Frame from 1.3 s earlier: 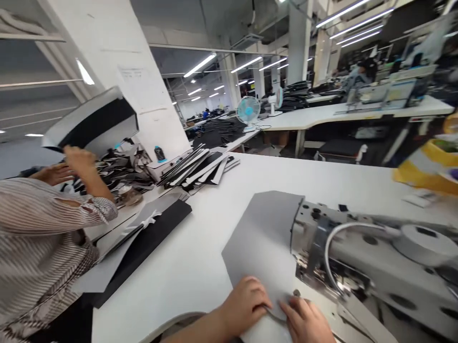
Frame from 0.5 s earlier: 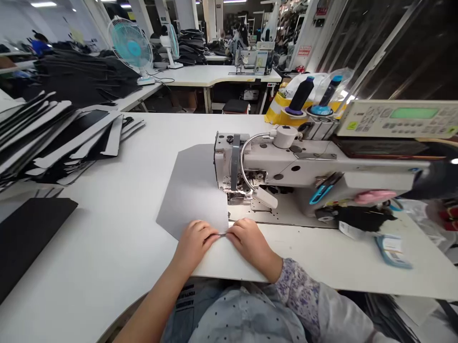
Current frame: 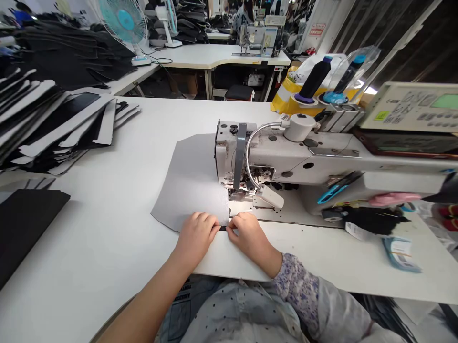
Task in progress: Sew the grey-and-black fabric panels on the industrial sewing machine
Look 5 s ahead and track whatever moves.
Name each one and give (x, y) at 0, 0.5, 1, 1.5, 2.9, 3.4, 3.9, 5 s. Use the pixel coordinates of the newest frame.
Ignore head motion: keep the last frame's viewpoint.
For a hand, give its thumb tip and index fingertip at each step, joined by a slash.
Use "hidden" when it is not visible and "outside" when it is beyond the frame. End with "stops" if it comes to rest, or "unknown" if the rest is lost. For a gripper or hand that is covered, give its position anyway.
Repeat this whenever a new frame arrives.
grey fabric panel with angled corners: (192, 184) (195, 180) (196, 163) (197, 160) (192, 177) (154, 247) (152, 235) (178, 242)
left hand: (216, 227)/(215, 232) (214, 225)/(223, 223) (216, 201)/(223, 202) (217, 196)/(224, 198) (205, 208)/(198, 206) (223, 214)/(228, 204) (223, 208)/(230, 200) (150, 208)/(148, 196)
right hand: (231, 227)/(233, 232) (232, 225)/(227, 225) (231, 207)/(226, 201) (233, 204)/(228, 197) (231, 215)/(231, 208) (229, 211)/(233, 216) (228, 208)/(229, 213) (226, 217)/(237, 221)

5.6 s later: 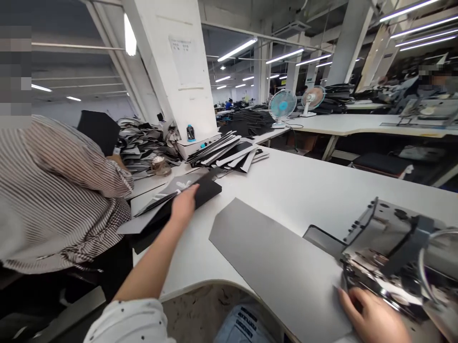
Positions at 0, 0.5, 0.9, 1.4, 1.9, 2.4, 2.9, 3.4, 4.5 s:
grey fabric panel with angled corners: (276, 264) (270, 264) (263, 257) (265, 246) (264, 260) (266, 256) (265, 242) (271, 232) (280, 218)
black rectangular fabric panel: (182, 198) (280, 254) (271, 242) (268, 230) (277, 245) (268, 236) (271, 228) (276, 217) (285, 207)
left hand: (195, 196)/(200, 188) (297, 283)/(311, 279) (323, 284)/(335, 275) (330, 295)/(337, 264) (231, 206)/(227, 205) (276, 236)/(278, 225) (330, 272)/(339, 259) (332, 264)/(353, 271) (329, 258)/(339, 257)
right hand: (338, 291)/(354, 311) (351, 300)/(344, 298) (349, 287)/(352, 299) (342, 280)/(349, 298) (277, 295)/(270, 281) (275, 298)/(272, 285) (360, 276)/(349, 268) (357, 278)/(348, 273) (358, 284)/(345, 263)

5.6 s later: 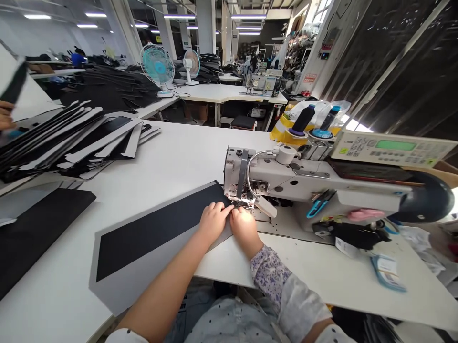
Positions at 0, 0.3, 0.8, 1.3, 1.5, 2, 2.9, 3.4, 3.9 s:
grey fabric panel with angled corners: (166, 250) (167, 245) (172, 225) (175, 213) (174, 215) (176, 264) (202, 240) stops
black rectangular fabric panel: (162, 229) (163, 226) (170, 206) (173, 197) (172, 199) (159, 243) (185, 230) stops
small black fabric loop: hidden hidden hidden hidden hidden hidden (267, 205) (239, 217) (237, 217)
left hand: (225, 215)/(231, 208) (226, 218)/(232, 211) (220, 215)/(232, 213) (221, 205)/(229, 207) (220, 205)/(229, 206) (218, 219)/(225, 214) (221, 204)/(223, 206) (225, 215)/(230, 216) (232, 217)/(232, 220)
right hand: (233, 213)/(232, 214) (231, 221)/(228, 217) (260, 209)/(258, 204) (263, 208)/(261, 202) (263, 208)/(261, 206) (268, 209)/(267, 209) (262, 206)/(261, 208) (235, 220)/(232, 214) (234, 222)/(233, 212)

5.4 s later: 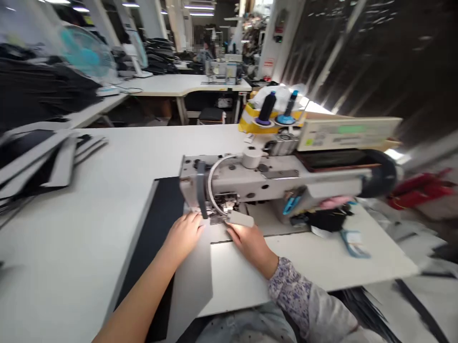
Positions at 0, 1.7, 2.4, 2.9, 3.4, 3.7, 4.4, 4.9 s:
grey fabric panel with angled corners: (177, 253) (182, 246) (178, 254) (173, 251) (174, 238) (174, 230) (175, 227) (176, 226)
black rectangular fabric panel: (154, 250) (156, 240) (156, 247) (152, 246) (154, 234) (156, 227) stops
small black fabric loop: hidden hidden hidden hidden (252, 212) (247, 210) (212, 238) (209, 220)
small white and blue label: hidden (252, 251) (201, 225) (203, 222) hidden hidden hidden hidden
right hand: (231, 229)/(226, 224) (257, 251)/(256, 254) (210, 233)/(206, 228) (230, 220)/(228, 219) (245, 208)/(247, 204) (247, 207)/(246, 209) (211, 241)/(216, 239) (216, 224)/(210, 222)

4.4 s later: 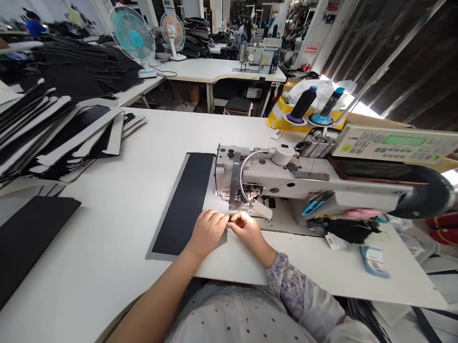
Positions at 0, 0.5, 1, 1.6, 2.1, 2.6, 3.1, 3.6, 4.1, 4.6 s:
grey fabric panel with angled corners: (200, 204) (200, 203) (202, 192) (206, 182) (206, 181) (204, 187) (183, 209) (183, 208) (182, 206) (182, 203)
black rectangular fabric panel: (185, 200) (185, 199) (189, 190) (193, 177) (193, 176) (188, 184) (171, 215) (172, 214) (173, 212) (174, 208)
small black fabric loop: (230, 219) (229, 205) hidden hidden hidden hidden (207, 188) (207, 186) stops
left hand: (224, 221)/(228, 219) (218, 213)/(227, 207) (217, 205)/(219, 207) (218, 205)/(219, 204) (217, 203)/(219, 202) (212, 207)/(220, 202) (216, 216)/(234, 208) (219, 214)/(227, 211) (221, 240)/(228, 224) (221, 231)/(232, 222)
right hand: (229, 221)/(233, 221) (234, 209)/(229, 206) (225, 229)/(223, 228) (228, 216)/(226, 209) (228, 213)/(226, 207) (231, 210)/(230, 206) (228, 219)/(230, 219) (225, 226)/(229, 237) (230, 227)/(234, 233) (228, 228)/(230, 232)

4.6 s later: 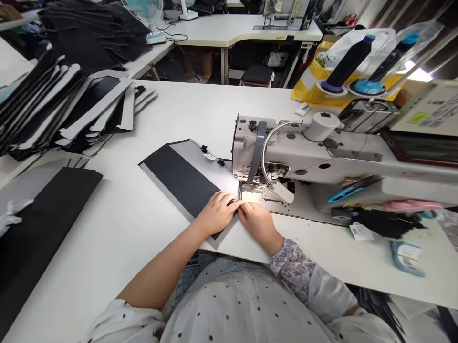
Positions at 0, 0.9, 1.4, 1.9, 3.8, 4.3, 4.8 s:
grey fabric panel with angled corners: (194, 180) (197, 158) (193, 163) (175, 196) hidden hidden (196, 244)
black rectangular fabric panel: (185, 185) (191, 163) (187, 166) (174, 201) hidden hidden (224, 221)
small black fabric loop: (204, 149) (206, 130) (202, 131) (168, 163) hidden hidden (154, 263)
small black fabric loop: (220, 162) (222, 142) (219, 143) (195, 162) hidden hidden (178, 222)
small white and blue label: (210, 156) (213, 136) (210, 138) (181, 164) hidden hidden (168, 243)
long black fabric strip with white backing: hidden hidden hidden hidden outside (363, 268) (207, 168)
left hand: (232, 210)/(244, 202) (230, 181)/(232, 183) (228, 177)/(230, 174) (234, 191)/(240, 187) unknown
right hand: (240, 208)/(242, 212) (239, 192)/(238, 185) (241, 189)/(242, 186) (241, 190)/(240, 191) outside unknown

